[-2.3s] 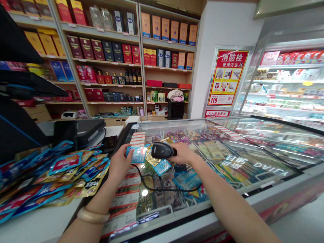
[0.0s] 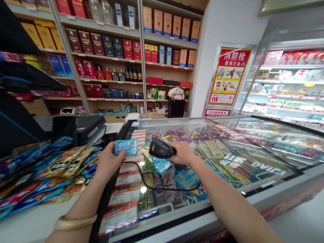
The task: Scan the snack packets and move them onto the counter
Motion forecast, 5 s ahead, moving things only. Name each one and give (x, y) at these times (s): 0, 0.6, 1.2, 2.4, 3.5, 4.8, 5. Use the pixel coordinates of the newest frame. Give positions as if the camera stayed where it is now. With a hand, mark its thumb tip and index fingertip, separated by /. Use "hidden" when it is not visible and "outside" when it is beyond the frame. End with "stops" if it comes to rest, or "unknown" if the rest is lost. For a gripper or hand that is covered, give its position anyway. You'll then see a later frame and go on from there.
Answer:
black handheld barcode scanner: (161, 149) (160, 150) (180, 134) (175, 136) (165, 143) (175, 135) (180, 135)
blue and red snack packet: (126, 147) (130, 149) (150, 148) (150, 148) (150, 148) (150, 148) hidden
gold snack packet: (62, 163) (62, 163) (62, 163) (88, 148) (136, 144) (140, 148) (149, 146)
left hand: (126, 150)/(123, 147) (129, 151)/(126, 148) (148, 154)/(147, 143) (88, 157)/(79, 148) (133, 148)/(134, 142) (137, 150)/(142, 143) (144, 155)/(150, 148)
right hand: (168, 156)/(165, 151) (167, 158)/(165, 154) (181, 142)/(182, 137) (179, 144)/(178, 140) (169, 152)/(166, 146) (178, 144)/(176, 139) (182, 142)/(182, 136)

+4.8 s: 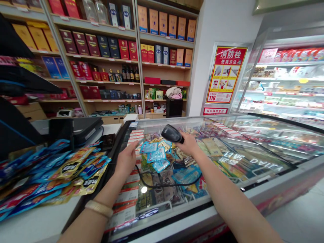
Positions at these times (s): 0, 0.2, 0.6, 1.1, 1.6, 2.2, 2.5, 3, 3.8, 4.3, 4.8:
black handheld barcode scanner: (172, 134) (178, 134) (177, 134) (176, 135) (174, 134) (159, 146) (158, 147) (159, 147) (177, 134) (174, 134) (171, 136)
gold snack packet: (138, 148) (146, 147) (138, 152) stops
gold snack packet: (73, 164) (73, 164) (83, 158) (97, 150) (110, 141) (133, 147) (135, 147) (135, 147) (151, 145) (147, 147) (147, 147)
blue and red snack packet: hidden hidden hidden hidden hidden hidden hidden hidden (94, 167) (99, 160) (111, 153)
left hand: (135, 150)/(140, 143) (142, 155)/(148, 148) (106, 149)/(101, 142) (95, 159)/(89, 154) (112, 144)/(111, 138) (137, 152)/(134, 144) (139, 152)/(136, 144) (139, 153)/(137, 145) (145, 147)/(145, 136) (98, 153)/(89, 153) unknown
right hand: (175, 143)/(174, 138) (180, 141)/(180, 136) (180, 142)/(180, 137) (179, 142)/(179, 137) (176, 142)/(176, 136) (165, 155)/(162, 148) (165, 155)/(162, 150) (165, 155)/(162, 150) (179, 141)/(180, 137) (177, 143)/(177, 138) (175, 144)/(174, 140)

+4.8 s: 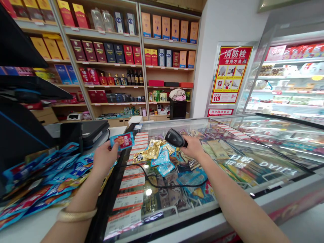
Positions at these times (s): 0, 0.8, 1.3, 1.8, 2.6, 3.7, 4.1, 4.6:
black handheld barcode scanner: (175, 138) (167, 147) (164, 149) (165, 148) (180, 136) (175, 139) (165, 148) (163, 152)
blue and red snack packet: (116, 156) (136, 144) (132, 140) (132, 140) (143, 149) stops
blue snack packet: hidden hidden hidden hidden (106, 149) (128, 150) (134, 148) (135, 148)
right hand: (180, 147)/(179, 142) (172, 155)/(168, 147) (170, 158)/(166, 151) (170, 157)/(167, 150) (183, 144)/(183, 139) (179, 147)/(177, 142) (171, 157)/(167, 149) (169, 159)/(168, 156)

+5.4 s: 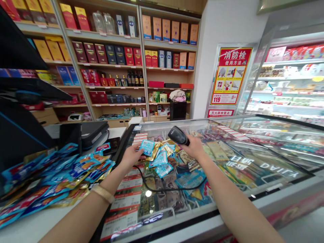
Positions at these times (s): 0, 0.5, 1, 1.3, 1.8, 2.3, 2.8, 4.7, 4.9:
black handheld barcode scanner: (178, 136) (179, 135) (178, 136) (177, 137) (175, 138) (167, 146) (165, 148) (177, 139) (177, 139)
blue and red snack packet: (103, 147) (108, 146) (112, 144) (112, 142) (121, 137) (134, 146) (135, 147) (148, 144) (148, 144)
blue snack packet: hidden hidden hidden hidden hidden (88, 162) (88, 162) (99, 157) (103, 146)
left hand: (146, 150)/(147, 145) (116, 144)/(108, 143) (110, 150)/(106, 152) (109, 150)/(107, 152) (113, 143)/(116, 146) (126, 149)/(129, 151) (127, 150)/(131, 152) (108, 156)/(98, 159) (100, 148)/(100, 149)
right hand: (180, 145)/(180, 140) (181, 144)/(181, 137) (180, 145)/(182, 140) (180, 145)/(181, 141) (179, 146)/(178, 141) (172, 155)/(169, 148) (169, 158)/(169, 152) (181, 148)/(181, 142) (180, 148)/(180, 142)

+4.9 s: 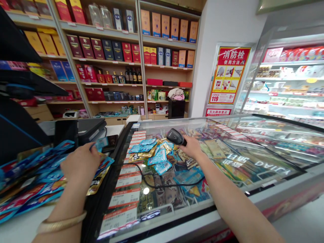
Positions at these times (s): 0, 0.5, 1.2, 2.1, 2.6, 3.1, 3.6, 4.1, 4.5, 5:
black handheld barcode scanner: (176, 137) (171, 140) (162, 149) (162, 149) (179, 136) (179, 135) (177, 136) (177, 135) (169, 139) (161, 147)
blue snack packet: (100, 144) (126, 150) (130, 149) (132, 148) (147, 146) (150, 145) stops
gold snack packet: hidden (78, 173) (78, 173) (78, 173) (78, 173) (78, 173) (105, 155) (116, 147) (126, 141) (133, 142)
left hand: (98, 145)/(97, 147) (124, 152)/(121, 144) (129, 151)/(126, 147) (130, 151)/(127, 148) (146, 156)/(146, 144) (116, 152)/(109, 143) (109, 158)/(101, 150) unknown
right hand: (179, 146)/(179, 140) (175, 148)/(174, 142) (168, 157)/(166, 152) (167, 158)/(164, 152) (180, 144)/(181, 139) (182, 143)/(182, 139) (180, 144)/(180, 137) (179, 143)/(178, 138) (171, 149)/(169, 144) (165, 156)/(162, 153)

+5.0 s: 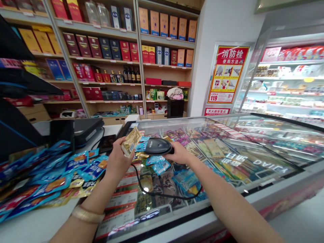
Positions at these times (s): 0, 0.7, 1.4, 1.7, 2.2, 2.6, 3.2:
black handheld barcode scanner: (159, 146) (160, 145) (177, 133) (175, 134) (175, 134) (170, 136) (159, 147)
gold snack packet: (131, 142) (131, 142) (153, 149) stops
blue and orange snack packet: (97, 167) (97, 167) (97, 167) (102, 158) (109, 144) (118, 143) (123, 145)
right hand: (163, 156)/(160, 153) (165, 154)/(162, 150) (178, 141)/(179, 137) (177, 142)/(178, 137) (177, 142)/(178, 137) (173, 146)/(171, 142) (163, 157)/(161, 155)

